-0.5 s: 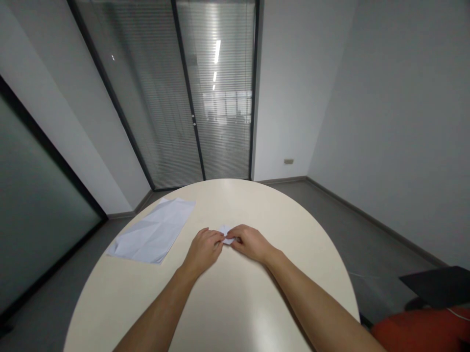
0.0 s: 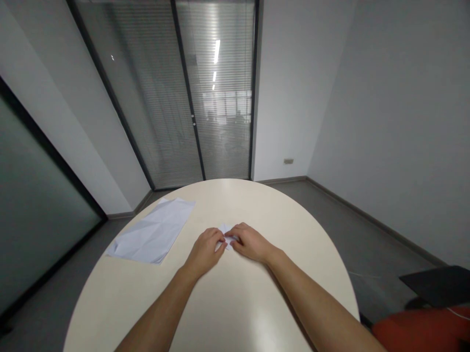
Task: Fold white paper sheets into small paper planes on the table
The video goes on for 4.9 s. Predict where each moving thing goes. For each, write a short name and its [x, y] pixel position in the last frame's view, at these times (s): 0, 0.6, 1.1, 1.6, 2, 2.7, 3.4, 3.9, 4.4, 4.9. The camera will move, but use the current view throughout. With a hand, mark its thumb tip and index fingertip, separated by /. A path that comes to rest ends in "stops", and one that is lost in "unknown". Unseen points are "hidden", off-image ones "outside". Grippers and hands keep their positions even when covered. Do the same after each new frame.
left hand: [225, 242]/[225, 244] [227, 246]/[226, 237] stops
right hand: [233, 242]/[224, 237] [231, 244]/[223, 232] [231, 241]/[224, 239] [232, 242]/[227, 245] [233, 245]/[228, 246] [234, 249]/[232, 248] [232, 255]/[226, 244] [230, 244]/[227, 240] [228, 239]/[225, 237] [227, 235]/[225, 234]

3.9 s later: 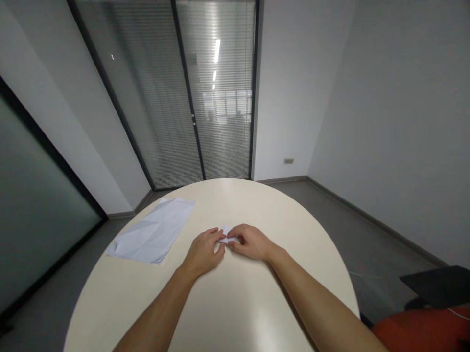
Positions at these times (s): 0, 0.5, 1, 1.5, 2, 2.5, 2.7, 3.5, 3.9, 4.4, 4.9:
folded white paper: [227, 237] [227, 235] [226, 234] [225, 233] [225, 234] [225, 235] [225, 237] [226, 225] [228, 233] stops
left hand: [222, 243]/[228, 236] [222, 238]/[228, 235] [223, 236]/[227, 235] [221, 234]/[225, 232] [220, 233]/[223, 231] [219, 232]/[222, 232] [217, 231]/[220, 230] [203, 221]/[202, 221] [204, 229]/[209, 226] [219, 239]/[230, 228] [224, 243]/[231, 233]
right hand: [230, 243]/[227, 239] [228, 239]/[226, 237] [228, 235]/[226, 234] [228, 234]/[225, 233] [228, 233]/[224, 232] [228, 233]/[224, 232] [231, 229]/[226, 229] [250, 216]/[241, 213] [251, 223]/[244, 223] [251, 225]/[246, 226] [235, 234]/[229, 231]

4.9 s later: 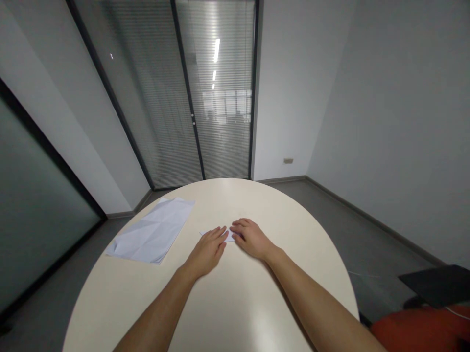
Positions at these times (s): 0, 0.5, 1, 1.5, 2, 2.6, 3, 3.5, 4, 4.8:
left hand: [224, 243]/[231, 232] [224, 243]/[229, 233] [223, 243]/[227, 233] [224, 245]/[228, 233] [223, 240]/[226, 231] [221, 239]/[222, 229] [216, 238]/[219, 228] [209, 238]/[216, 227] [212, 236]/[213, 226] [210, 233]/[211, 220]
right hand: [235, 233]/[229, 231] [232, 244]/[224, 231] [232, 244]/[225, 235] [234, 247]/[227, 233] [232, 240]/[225, 232] [232, 245]/[225, 246] [235, 241]/[229, 242] [240, 237]/[235, 237] [240, 235]/[235, 223] [248, 227]/[243, 224]

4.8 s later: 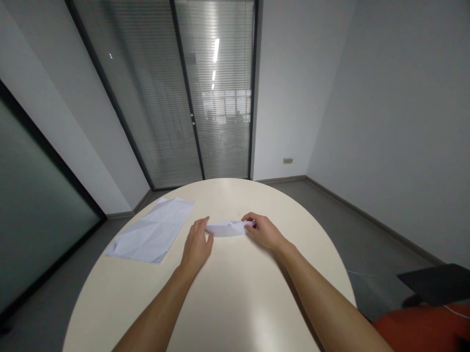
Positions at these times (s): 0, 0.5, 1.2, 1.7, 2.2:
folded white paper: [228, 229] [243, 205] [270, 200] [276, 200] [279, 200]
left hand: [210, 232]/[210, 219] [210, 233]/[209, 219] [212, 235]/[212, 223] [211, 236]/[212, 223] [179, 231]/[170, 223]
right hand: [248, 226]/[243, 223] [263, 214]/[255, 211] [267, 217]/[271, 206] [269, 216]/[274, 209] [251, 222]/[249, 217]

